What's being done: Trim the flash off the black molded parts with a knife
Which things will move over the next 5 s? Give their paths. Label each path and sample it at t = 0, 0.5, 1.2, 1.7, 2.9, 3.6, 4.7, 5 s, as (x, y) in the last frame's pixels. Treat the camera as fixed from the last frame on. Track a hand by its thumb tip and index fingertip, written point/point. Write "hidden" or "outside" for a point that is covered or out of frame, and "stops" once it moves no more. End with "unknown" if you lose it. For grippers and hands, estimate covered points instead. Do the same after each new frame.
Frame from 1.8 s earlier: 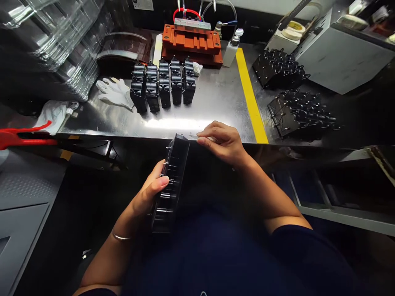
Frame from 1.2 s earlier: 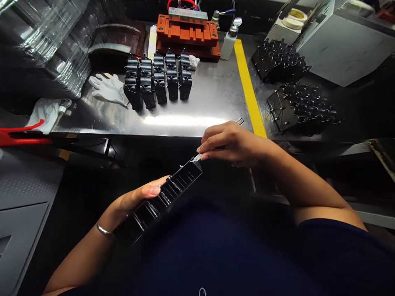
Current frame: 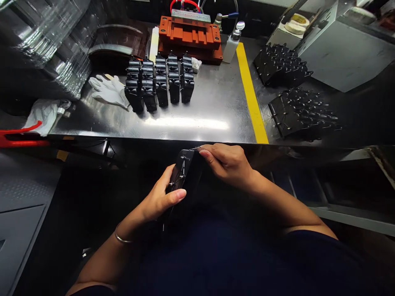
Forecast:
black molded plastic part: (180, 183) (179, 166) (183, 177) (177, 176) (183, 184) (182, 185) (169, 170) (168, 173)
slim metal trimming knife: (213, 151) (217, 157) (223, 164) (225, 163) (212, 171) (212, 169) (199, 159) (198, 164)
left hand: (184, 188)/(184, 166) (181, 175)/(170, 164) (179, 191)/(177, 178) (174, 184)/(169, 167) (176, 193)/(182, 177) (176, 188)/(185, 182) (168, 172)/(169, 165) (168, 173)/(170, 166)
right hand: (201, 155)/(196, 154) (203, 170)/(206, 157) (197, 188)/(216, 174) (208, 166)/(209, 169) (202, 202)/(205, 178) (196, 197)/(210, 180) (196, 159)/(187, 154) (194, 166)/(193, 168)

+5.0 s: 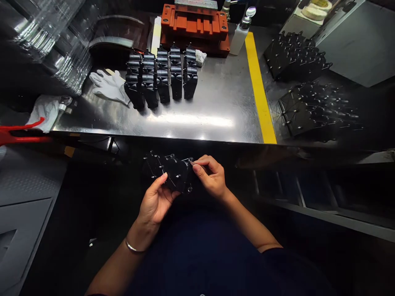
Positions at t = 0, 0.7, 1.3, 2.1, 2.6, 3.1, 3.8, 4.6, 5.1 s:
black molded plastic part: (169, 173) (166, 175) (165, 174) (166, 173) (174, 163) (156, 167) (167, 171) (170, 176) (175, 179)
slim metal trimming knife: (199, 164) (201, 171) (202, 191) (201, 185) (215, 154) (198, 163) (203, 167) (203, 176) (214, 160)
left hand: (168, 173)/(170, 165) (164, 176)/(167, 172) (162, 190)/(168, 175) (161, 178)/(167, 176) (165, 179)/(166, 181) (166, 170)/(171, 171) (173, 171)/(169, 171) (172, 181)/(176, 180) (167, 180)/(168, 175)
right hand: (194, 166)/(194, 168) (195, 173)/(194, 175) (197, 223)/(202, 201) (192, 197)/(204, 190) (202, 164)/(202, 152) (188, 162)/(183, 159) (194, 163)/(194, 168) (189, 191)/(203, 183) (194, 169)/(202, 169)

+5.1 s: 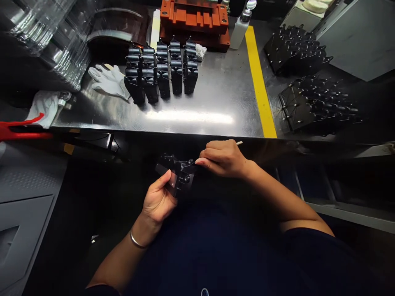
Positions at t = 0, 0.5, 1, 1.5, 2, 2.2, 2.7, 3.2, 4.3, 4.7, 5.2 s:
black molded plastic part: (177, 173) (179, 175) (164, 161) (174, 164) (173, 167) (170, 168) (158, 164) (141, 162) (153, 163) (165, 165) (165, 165)
slim metal trimming knife: (216, 153) (217, 158) (196, 157) (198, 158) (207, 163) (210, 163) (202, 163) (197, 169) (215, 166) (218, 159) (216, 158)
left hand: (169, 175)/(170, 168) (173, 176)/(177, 169) (163, 169)/(162, 161) (172, 169)/(170, 162) (169, 172)/(168, 167) (170, 173)/(168, 166) (170, 171)/(170, 175) (170, 174)/(164, 171) (175, 168)/(176, 173) (177, 170)/(178, 167) (177, 169)/(177, 167)
right hand: (196, 161)/(204, 162) (204, 177)/(217, 179) (191, 157)/(187, 164) (198, 157)/(190, 163) (199, 165)/(193, 166) (198, 166)/(193, 168) (199, 164)/(193, 169) (192, 168)/(190, 178) (192, 175)/(199, 180) (194, 175)/(203, 173) (192, 177)/(202, 174)

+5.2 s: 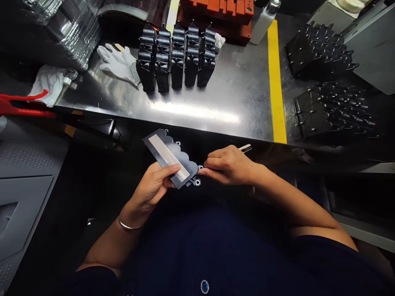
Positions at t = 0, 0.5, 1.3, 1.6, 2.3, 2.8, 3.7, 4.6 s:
black molded plastic part: (171, 159) (160, 156) (184, 184) (189, 188) (188, 185) (187, 186) (189, 184) (186, 179)
slim metal trimming knife: (225, 158) (225, 174) (211, 163) (212, 173) (207, 171) (209, 173) (218, 174) (219, 166)
left hand: (183, 164)/(183, 162) (171, 160)/(167, 163) (182, 168)/(181, 169) (190, 173)/(190, 177) (187, 169)/(183, 172) (183, 169)/(182, 174) (185, 166)/(183, 173) (184, 152)/(181, 166)
right hand: (199, 174)/(208, 172) (204, 195)/(212, 189) (197, 163)/(194, 164) (197, 175)/(194, 175) (198, 173)/(199, 181) (201, 176)/(201, 184) (196, 194)/(214, 186) (205, 164)/(205, 169)

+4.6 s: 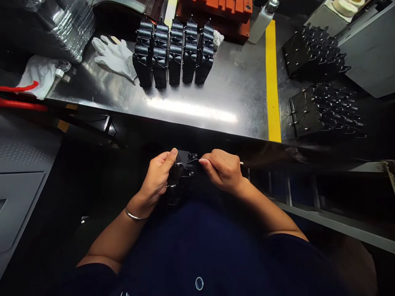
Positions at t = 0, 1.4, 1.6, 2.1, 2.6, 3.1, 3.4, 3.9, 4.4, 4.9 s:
black molded plastic part: (182, 175) (188, 162) (190, 141) (219, 52) (216, 50) stops
slim metal trimming knife: (215, 162) (217, 163) (224, 154) (288, 154) (338, 154) (244, 129) (228, 126) (230, 119) (228, 133) (232, 131)
black molded plastic part: (302, 113) (302, 113) (302, 113) (302, 113) (300, 119) (194, 134) (190, 144) stops
left hand: (181, 148)/(178, 162) (180, 147)/(178, 155) (172, 115)/(177, 122) unknown
right hand: (202, 160)/(202, 165) (193, 185)/(211, 179) (193, 155)/(197, 136) (221, 39)/(227, 38) (314, 124)/(319, 121) (226, 120)/(221, 121) (209, 115)/(210, 119) (205, 114)/(209, 119) (208, 129)/(212, 134) (206, 131)/(213, 136)

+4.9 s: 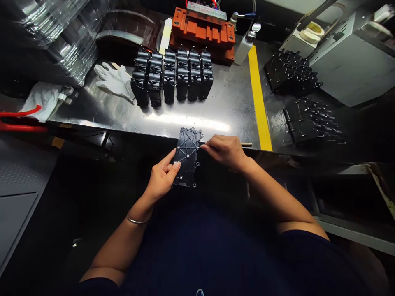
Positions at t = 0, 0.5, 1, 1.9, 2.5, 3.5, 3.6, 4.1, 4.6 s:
slim metal trimming knife: (226, 144) (226, 143) (225, 148) (222, 157) (226, 157) (184, 178) (187, 174) (200, 164) (193, 160)
black molded plastic part: (187, 157) (187, 158) (187, 156) (188, 155) (193, 163) (163, 172) (162, 174) (154, 178) (145, 150)
left hand: (183, 163)/(177, 149) (183, 163)/(177, 149) (183, 163)/(177, 149) (185, 162)/(179, 148) (158, 160)/(147, 149) (161, 166)/(159, 163) (161, 168)/(157, 164) (167, 175)/(158, 167) (164, 154)/(155, 142)
right hand: (202, 145)/(209, 149) (201, 145)/(209, 149) (203, 145)/(207, 150) (202, 150)/(205, 156) (208, 159)/(210, 161) (182, 179)/(178, 179) (184, 174)/(180, 175) (195, 165)/(193, 160) (188, 163)/(188, 154)

